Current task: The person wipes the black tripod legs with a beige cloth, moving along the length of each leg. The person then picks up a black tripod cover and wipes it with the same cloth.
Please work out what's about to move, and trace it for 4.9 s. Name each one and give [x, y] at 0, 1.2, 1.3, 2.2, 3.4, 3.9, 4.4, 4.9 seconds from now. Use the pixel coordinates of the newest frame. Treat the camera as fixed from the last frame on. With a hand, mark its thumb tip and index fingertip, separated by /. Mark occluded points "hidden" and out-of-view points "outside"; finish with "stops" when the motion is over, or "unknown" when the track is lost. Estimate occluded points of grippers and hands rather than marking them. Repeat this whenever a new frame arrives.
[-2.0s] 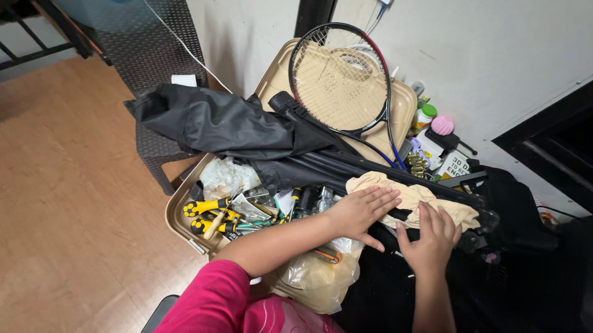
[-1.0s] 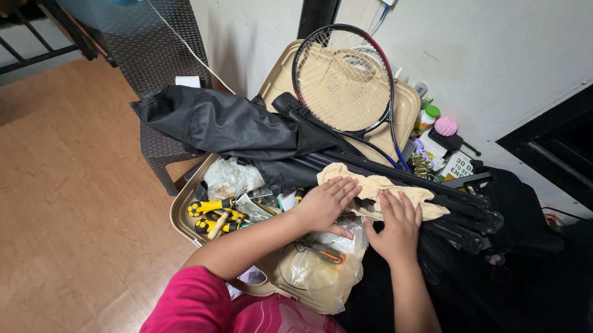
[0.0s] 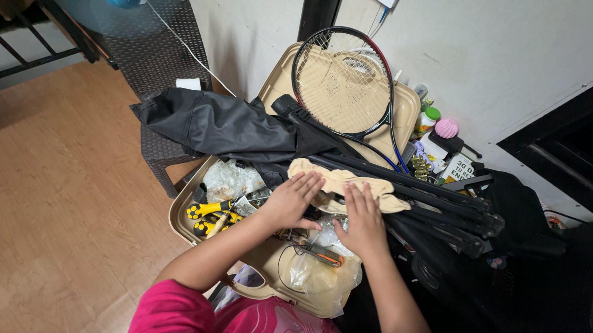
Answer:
beige cloth: [347, 182] [348, 182] [352, 183] [386, 193] [419, 206] [427, 210] [440, 198] [422, 192]
left hand: [321, 230]/[320, 177] [329, 229]/[326, 177] [331, 229]/[328, 178] [365, 242]/[367, 188] [399, 257]/[407, 200] [406, 264]/[417, 207] [420, 251]/[424, 191] [402, 241]/[405, 183]
right hand: [335, 221]/[347, 186] [345, 219]/[354, 187] [346, 220]/[356, 187] [378, 223]/[394, 195] [411, 227]/[434, 207] [435, 224]/[444, 215] [451, 214]/[458, 205] [429, 205]/[432, 195]

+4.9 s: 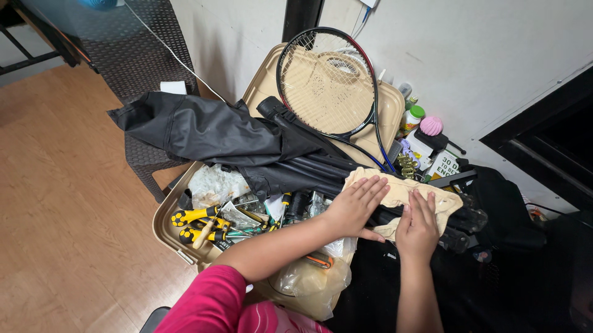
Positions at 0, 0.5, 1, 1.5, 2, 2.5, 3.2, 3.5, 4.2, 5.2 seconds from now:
beige cloth: [401, 191] [382, 187] [351, 177] [330, 173] [356, 176] [381, 183] [416, 192] [419, 195] [389, 187] [331, 172]
left hand: [383, 242]/[384, 184] [366, 233]/[365, 177] [339, 219]/[334, 166] [323, 211]/[313, 161] [349, 223]/[347, 168] [371, 232]/[373, 175] [404, 242]/[411, 183] [404, 242]/[412, 184] [374, 233]/[378, 176] [328, 222]/[313, 161]
right hand: [407, 205]/[411, 194] [389, 200]/[390, 188] [358, 190]/[358, 177] [337, 184]/[335, 173] [366, 189]/[366, 178] [391, 195]/[391, 185] [428, 201]/[429, 191] [428, 203]/[431, 192] [385, 211]/[400, 183] [325, 204]/[335, 170]

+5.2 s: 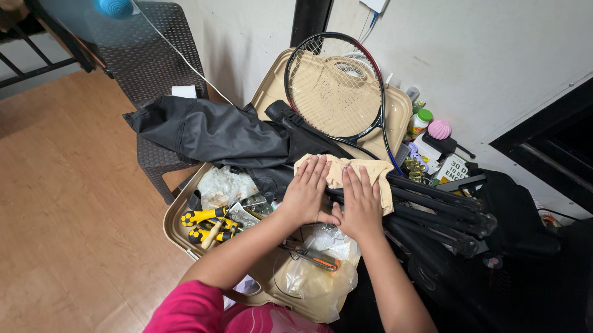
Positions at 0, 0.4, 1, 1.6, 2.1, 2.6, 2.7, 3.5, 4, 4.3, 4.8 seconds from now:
beige cloth: [342, 173] [347, 173] [381, 184] [414, 192] [429, 198] [419, 193] [411, 191] [354, 176] [345, 172] [344, 171] [354, 176]
left hand: [339, 223]/[323, 162] [350, 228]/[334, 168] [378, 244]/[372, 176] [406, 253]/[406, 184] [416, 255]/[420, 188] [403, 248]/[407, 184] [399, 243]/[401, 182] [346, 218]/[339, 164] [348, 214]/[333, 161] [345, 218]/[333, 160] [351, 227]/[343, 165]
right hand: [336, 205]/[346, 171] [343, 201]/[354, 175] [380, 207]/[390, 188] [410, 216]/[423, 198] [426, 216]/[439, 198] [412, 213]/[428, 189] [405, 211]/[420, 187] [353, 204]/[361, 170] [346, 203]/[351, 170] [337, 199]/[351, 170] [345, 205]/[362, 175]

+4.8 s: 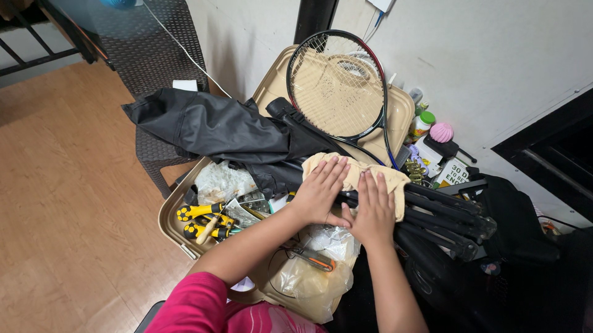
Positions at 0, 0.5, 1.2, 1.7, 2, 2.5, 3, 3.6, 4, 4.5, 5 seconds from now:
beige cloth: [355, 176] [378, 183] [408, 193] [417, 200] [415, 201] [399, 204] [357, 193] [339, 191] [349, 193] [365, 197] [382, 201]
left hand: [350, 226]/[345, 165] [369, 239]/[368, 174] [396, 250]/[399, 183] [395, 252]/[407, 189] [392, 253]/[404, 193] [370, 258]/[389, 202] [335, 246]/[343, 189] [325, 241]/[324, 187] [335, 244]/[338, 189] [351, 248]/[355, 193] [367, 256]/[372, 197]
right hand: [345, 204]/[363, 175] [368, 210]/[390, 183] [401, 218]/[424, 192] [401, 223]/[433, 200] [398, 225]/[430, 204] [384, 228]/[410, 208] [346, 225]/[364, 199] [336, 223]/[346, 196] [347, 223]/[359, 198] [364, 223]/[376, 201] [381, 226]/[394, 206]

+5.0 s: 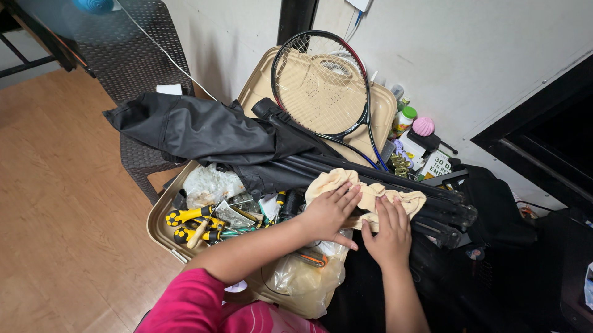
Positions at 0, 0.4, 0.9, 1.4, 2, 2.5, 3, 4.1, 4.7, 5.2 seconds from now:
beige cloth: [366, 196] [382, 200] [386, 203] [397, 190] [380, 187] [372, 185] [351, 178] [327, 170] [332, 173] [346, 177]
left hand: [353, 250]/[357, 193] [368, 256]/[372, 196] [373, 256]/[377, 198] [380, 237]/[386, 179] [363, 226]/[361, 173] [353, 224]/[351, 170] [335, 214]/[331, 163] [317, 211]/[302, 156] [325, 217]/[316, 160] [337, 222]/[331, 164]
right hand: [366, 221]/[378, 201] [380, 224]/[394, 203] [388, 222]/[399, 207] [416, 207]/[418, 194] [382, 205]/[392, 188] [369, 204]/[383, 185] [349, 200]/[362, 177] [311, 194]/[322, 167] [327, 198]/[337, 172] [342, 202]/[355, 175]

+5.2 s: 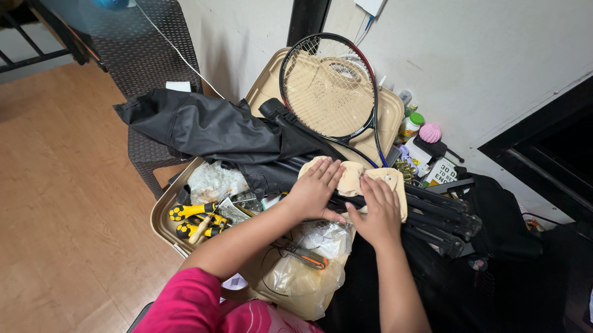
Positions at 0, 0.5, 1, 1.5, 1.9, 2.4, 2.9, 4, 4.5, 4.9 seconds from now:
beige cloth: [354, 179] [373, 185] [392, 192] [411, 197] [420, 201] [409, 199] [380, 192] [334, 175] [337, 179] [344, 181]
left hand: [343, 224]/[339, 166] [358, 230]/[358, 171] [375, 239]/[377, 177] [393, 245]/[398, 184] [401, 248]/[408, 187] [381, 241]/[388, 184] [363, 228]/[359, 172] [327, 217]/[320, 159] [327, 215]/[320, 160] [331, 215]/[324, 160]
right hand: [349, 205]/[363, 178] [370, 207]/[384, 183] [390, 213]/[406, 190] [411, 216]/[427, 196] [428, 213]/[435, 201] [423, 211]/[423, 200] [393, 204]/[394, 191] [337, 191]/[338, 177] [345, 192]/[346, 179] [358, 194]/[359, 179]

